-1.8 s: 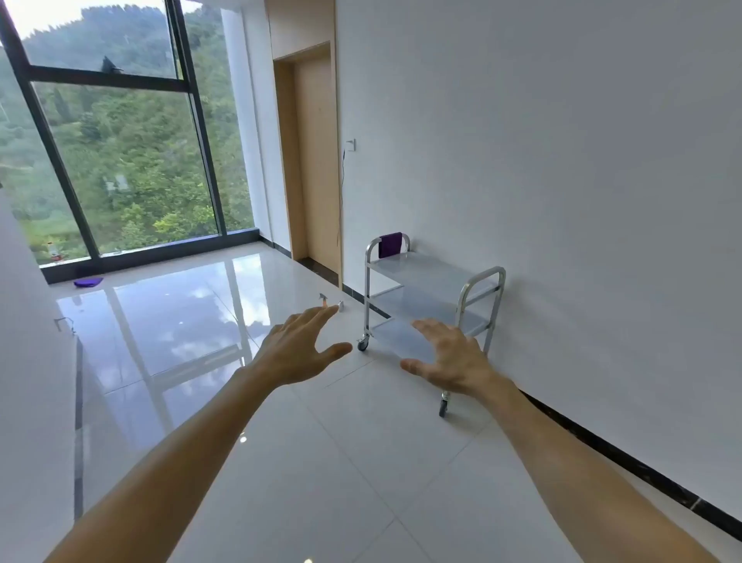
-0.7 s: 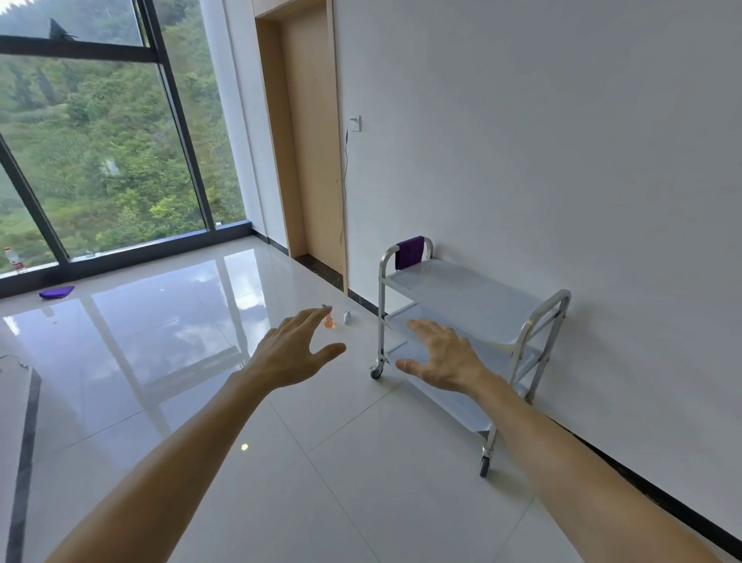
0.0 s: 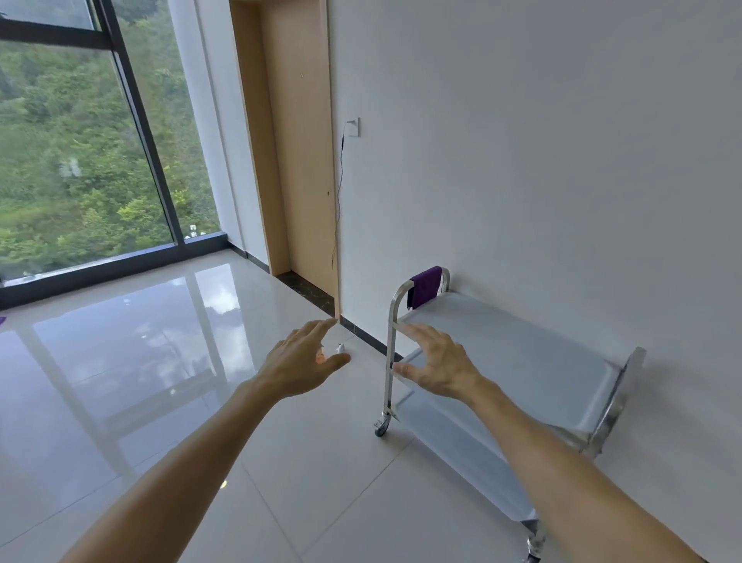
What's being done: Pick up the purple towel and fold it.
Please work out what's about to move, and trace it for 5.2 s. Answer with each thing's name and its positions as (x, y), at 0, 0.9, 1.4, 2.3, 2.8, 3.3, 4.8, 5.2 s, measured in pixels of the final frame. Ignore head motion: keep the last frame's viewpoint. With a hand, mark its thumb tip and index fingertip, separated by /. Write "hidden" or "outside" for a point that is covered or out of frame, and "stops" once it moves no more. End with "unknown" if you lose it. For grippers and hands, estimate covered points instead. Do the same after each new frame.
purple towel: (424, 287) (424, 287) (424, 287) (427, 283) (429, 283) (450, 268) (459, 337) (459, 340)
left hand: (351, 356)/(336, 317) (390, 266)/(385, 253) (405, 261)/(401, 254) (418, 271)/(416, 272) (413, 271)/(414, 274) (433, 244)/(435, 245) (449, 300)/(453, 304) (457, 321)/(466, 324)
right hand: (394, 363)/(404, 322) (418, 277)/(425, 259) (429, 267)/(434, 256) (437, 261)/(440, 266) (440, 260)/(441, 261) (469, 252)/(467, 251) (483, 325)/(484, 328) (484, 344)/(488, 343)

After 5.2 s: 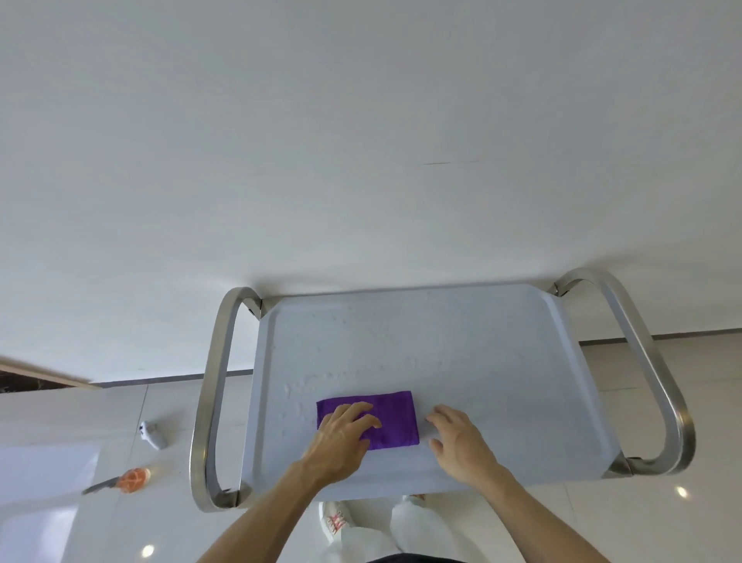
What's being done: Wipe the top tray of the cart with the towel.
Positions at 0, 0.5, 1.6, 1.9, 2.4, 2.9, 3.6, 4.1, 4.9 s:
purple towel: (369, 420) (367, 444) (269, 453) (329, 437) (280, 384) (320, 378) (347, 346) (370, 327) (392, 333)
left hand: (366, 435)/(379, 418) (380, 454)/(362, 420) (286, 455)/(279, 419) (359, 438)/(346, 404) (299, 380)/(288, 354) (333, 377)/(334, 351) (356, 352)/(361, 327) (386, 332)/(383, 304) (350, 360)/(345, 336)
right hand: (433, 435)/(427, 414) (442, 450)/(433, 422) (405, 425)/(411, 397) stops

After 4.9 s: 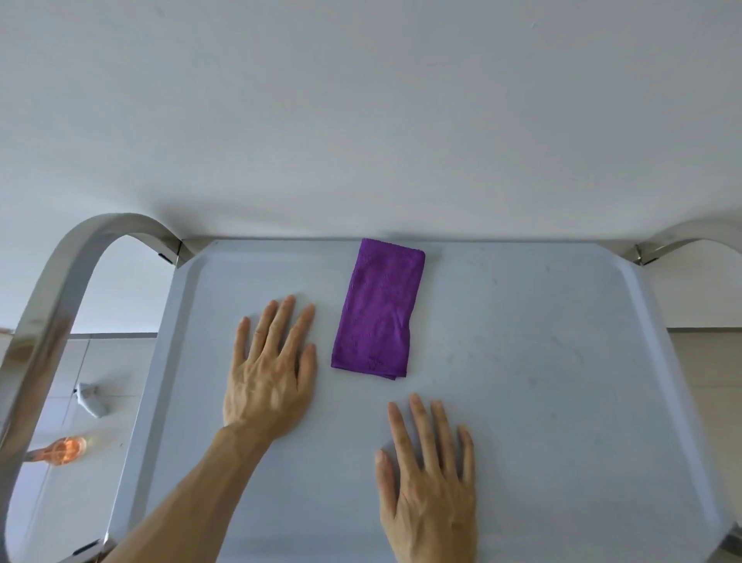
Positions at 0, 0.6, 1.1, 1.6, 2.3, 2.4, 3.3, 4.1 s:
purple towel: (379, 309) (383, 309) (434, 293) (450, 297) (496, 343) (500, 321) (494, 373) (550, 468)
left hand: (306, 347)/(304, 307) (304, 349)/(302, 311) (302, 347)/(300, 309) (305, 345)/(303, 308) (305, 343)/(302, 306) (304, 343)/(302, 306) (312, 357)/(309, 323) (351, 399)/(349, 357)
right hand: (384, 451)/(397, 407) (352, 298)/(367, 262) (396, 275)/(433, 246) (420, 282)/(437, 250) (465, 329)/(476, 296) (471, 304)/(492, 276) (465, 365)/(477, 325) (522, 464)/(519, 413)

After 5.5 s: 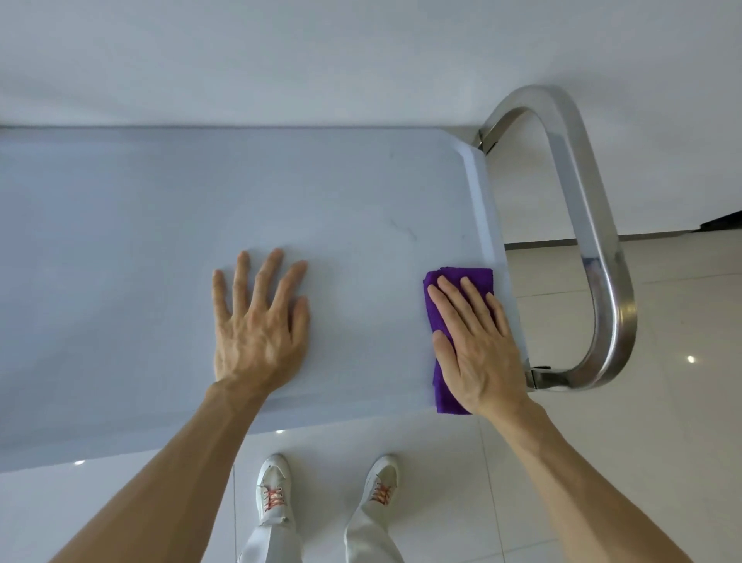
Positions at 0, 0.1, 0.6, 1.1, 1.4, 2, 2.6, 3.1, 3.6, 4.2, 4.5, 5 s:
purple towel: (463, 339) (488, 298) (402, 330) (360, 281) (425, 252) (399, 169) (476, 309) (434, 314) (497, 367) (603, 327) (603, 303) (595, 364)
left hand: (297, 301)/(296, 267) (299, 301)/(296, 267) (293, 296)/(296, 263) (290, 298)/(295, 265) (292, 296)/(296, 262) (292, 295)/(294, 260) (290, 297)/(294, 260) (290, 295)/(292, 261) (293, 298)/(297, 262) (438, 298)/(439, 263) (448, 302)/(447, 267) (452, 301)/(452, 265)
right hand: (443, 331)/(438, 289) (467, 290)/(467, 250) (383, 333)/(368, 287) (334, 276)/(333, 236) (407, 242)/(405, 207) (383, 164)/(375, 131) (459, 295)/(475, 260) (415, 303)/(424, 261) (496, 356)/(498, 314) (590, 300)/(616, 247) (599, 276)/(651, 238) (576, 350)/(651, 319)

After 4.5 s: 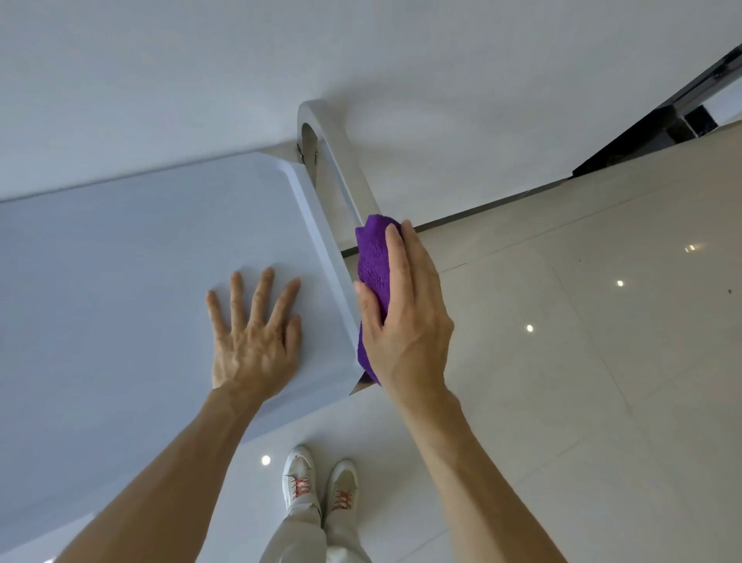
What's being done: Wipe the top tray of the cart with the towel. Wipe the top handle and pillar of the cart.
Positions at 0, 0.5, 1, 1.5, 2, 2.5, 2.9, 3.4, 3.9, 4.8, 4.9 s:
purple towel: (378, 296) (395, 348) (342, 185) (359, 244) (326, 138) (356, 235) (388, 326) (292, 518) outside outside outside
left hand: (292, 319)/(289, 284) (293, 317)/(291, 282) (293, 319)/(290, 284) (292, 317)/(290, 281) (290, 313)/(288, 279) (289, 314)/(288, 281) (278, 327)/(278, 304) (209, 532)/(251, 475) outside outside outside
right hand: (369, 272)/(400, 230) (386, 338)/(427, 297) (312, 151)/(322, 87) (348, 227)/(341, 168) (294, 110)/(291, 105) (348, 230)/(333, 162) (382, 316)/(366, 251) (288, 487)/(236, 407) outside outside outside

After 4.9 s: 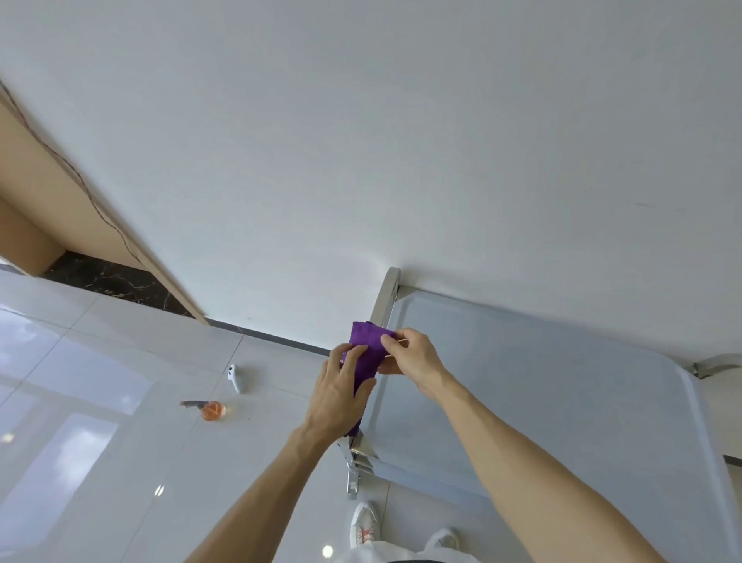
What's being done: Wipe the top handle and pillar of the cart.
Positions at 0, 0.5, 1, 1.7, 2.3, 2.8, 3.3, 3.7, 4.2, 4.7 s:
purple towel: (364, 367) (374, 337) (352, 415) (386, 308) (395, 284) (372, 350) (363, 393) (350, 429) (353, 465) (351, 467)
left hand: (371, 380)/(364, 347) (381, 353)/(391, 325) (361, 434)/(357, 404) (397, 315)/(402, 282) (406, 279)/(407, 270) (381, 360)/(390, 328) (369, 403)/(378, 376) (359, 430)/(360, 421) (364, 461)/(345, 452) (361, 460)/(339, 457)
right hand: (383, 338)/(384, 343) (415, 448)/(414, 403) (418, 449)/(416, 405) (419, 449)/(417, 402) (419, 448)/(416, 402) (420, 447)/(416, 402) (423, 446)/(422, 414) (421, 443)/(419, 414) (424, 446)/(424, 439) (422, 444)/(421, 428)

